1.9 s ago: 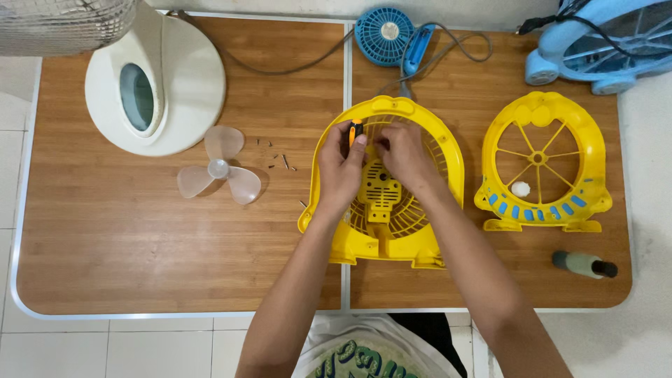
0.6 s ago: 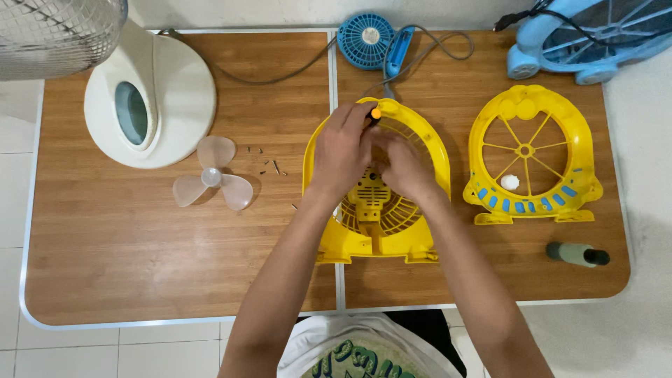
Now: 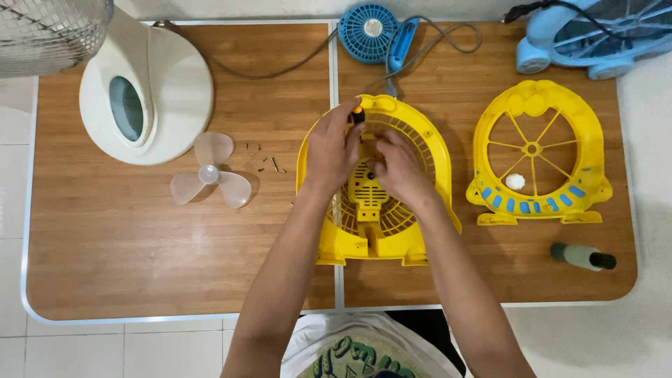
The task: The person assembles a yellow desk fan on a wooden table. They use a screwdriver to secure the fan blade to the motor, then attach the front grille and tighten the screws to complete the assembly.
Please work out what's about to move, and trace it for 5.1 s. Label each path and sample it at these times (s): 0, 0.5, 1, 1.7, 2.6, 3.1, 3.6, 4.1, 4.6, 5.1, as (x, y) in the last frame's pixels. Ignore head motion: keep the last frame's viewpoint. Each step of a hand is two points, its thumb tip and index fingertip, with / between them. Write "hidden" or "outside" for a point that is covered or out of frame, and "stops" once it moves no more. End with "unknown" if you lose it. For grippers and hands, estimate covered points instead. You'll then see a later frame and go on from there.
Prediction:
black and orange screwdriver: (358, 117) (361, 118) (361, 119) (367, 125) (365, 125) (366, 128) (369, 126) (358, 127) (366, 126) (371, 121)
left hand: (359, 126)/(356, 101) (363, 127)/(361, 102) (363, 127)/(362, 104) (376, 134)/(374, 110) (373, 131)/(369, 106) (359, 131)/(373, 114) (369, 131)/(376, 118) (370, 130)/(363, 114) (376, 133)/(372, 112) (369, 122)/(375, 109)
right hand: (372, 165)/(370, 143) (375, 165)/(366, 148) (372, 165)/(370, 138) (375, 162)/(374, 132) (377, 163)/(369, 131) (374, 164)/(372, 129) (372, 137)/(361, 121) (362, 138)/(362, 121) (369, 133)/(368, 121) (371, 133)/(366, 125)

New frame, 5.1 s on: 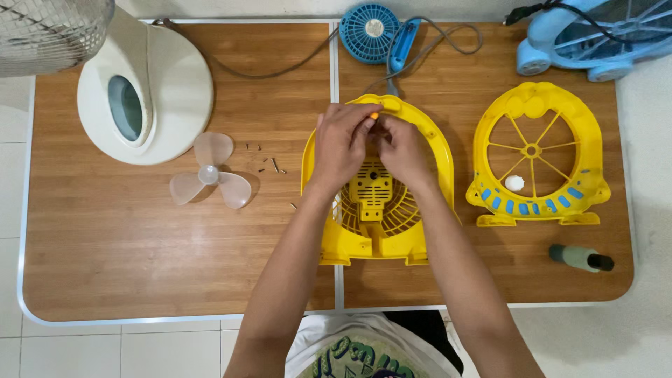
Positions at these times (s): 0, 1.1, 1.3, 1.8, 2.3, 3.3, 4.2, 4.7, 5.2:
left hand: (372, 120)/(378, 107) (377, 124)/(380, 108) (376, 121)/(380, 104) (367, 125)/(382, 103) (367, 128)/(369, 104) (368, 126)/(372, 103) (367, 126)/(373, 102) (363, 132)/(377, 101) (374, 131)/(380, 105)
right hand: (373, 132)/(368, 123) (370, 131)/(372, 120) (370, 131)/(371, 118) (376, 136)/(367, 125) (381, 155)/(374, 134) (373, 213)/(376, 159) (374, 218)/(373, 156) stops

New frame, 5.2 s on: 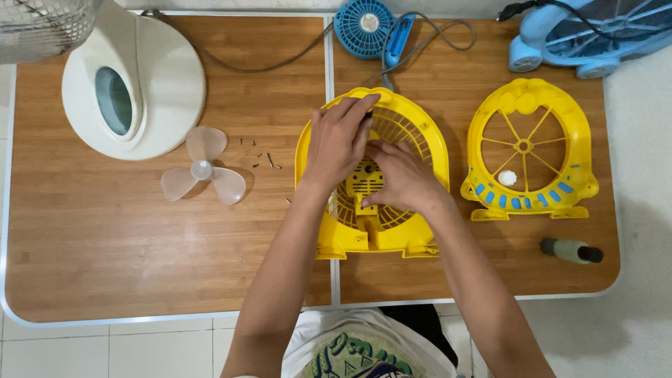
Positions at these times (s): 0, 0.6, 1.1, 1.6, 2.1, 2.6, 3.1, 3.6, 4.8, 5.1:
right hand: (366, 208)/(364, 147) (363, 207)/(363, 151) (367, 212)/(364, 161) (360, 209)/(357, 158) (362, 210)/(360, 161) (360, 209)/(361, 160) (363, 207)/(365, 158) (364, 211)/(358, 147) stops

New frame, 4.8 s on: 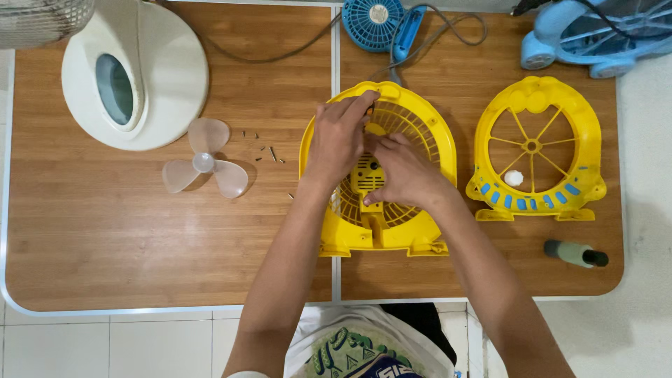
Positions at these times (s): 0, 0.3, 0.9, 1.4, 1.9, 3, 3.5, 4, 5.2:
black and orange screwdriver: (370, 110) (369, 110) (370, 111) (369, 112) (366, 111) (365, 109) (356, 104) (358, 108) (366, 109)
left hand: (361, 122)/(374, 93) (364, 120)/(375, 93) (366, 119)/(376, 93) (366, 118)/(376, 95) (362, 119)/(371, 95) (364, 114)/(373, 89) (362, 109)/(359, 89) (370, 108)/(363, 97) (375, 110)/(367, 96)
right hand: (366, 207)/(362, 142) (364, 208)/(364, 144) (369, 207)/(364, 142) (363, 208)/(365, 137) (362, 207)/(367, 132) (363, 206)/(365, 137) (362, 206)/(366, 134) (364, 206)/(367, 135) (368, 113)/(375, 107)

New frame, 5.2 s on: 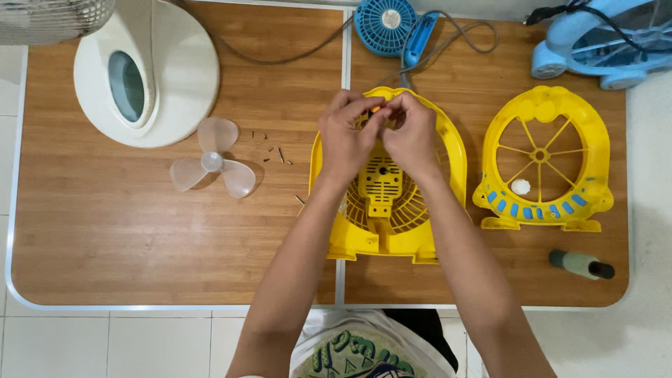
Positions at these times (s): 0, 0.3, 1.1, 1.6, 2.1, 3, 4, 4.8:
right hand: (378, 115)/(385, 109) (387, 126)/(378, 105) (384, 126)/(371, 106) (381, 122)/(389, 118) (385, 122)/(386, 115) (384, 118)/(389, 113) stops

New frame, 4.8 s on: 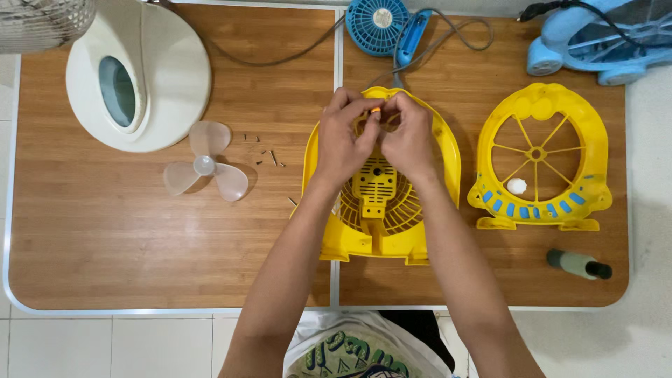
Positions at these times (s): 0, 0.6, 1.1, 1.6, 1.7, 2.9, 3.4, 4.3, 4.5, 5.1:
left hand: (376, 116)/(379, 102) (374, 115)/(370, 107) (379, 113)/(365, 107) (375, 113)/(375, 101) (381, 115)/(378, 103) (374, 114)/(372, 99) (372, 115)/(374, 98) (377, 110)/(365, 103) (374, 114)/(368, 106) (371, 112)/(373, 98)
right hand: (373, 119)/(382, 115) (374, 125)/(364, 103) (372, 117)/(379, 110) (372, 119)/(379, 111) (374, 112)/(380, 110) (371, 118)/(370, 111) (368, 120)/(360, 107) (366, 118)/(366, 107) (371, 123)/(362, 102) (363, 114)/(372, 113)

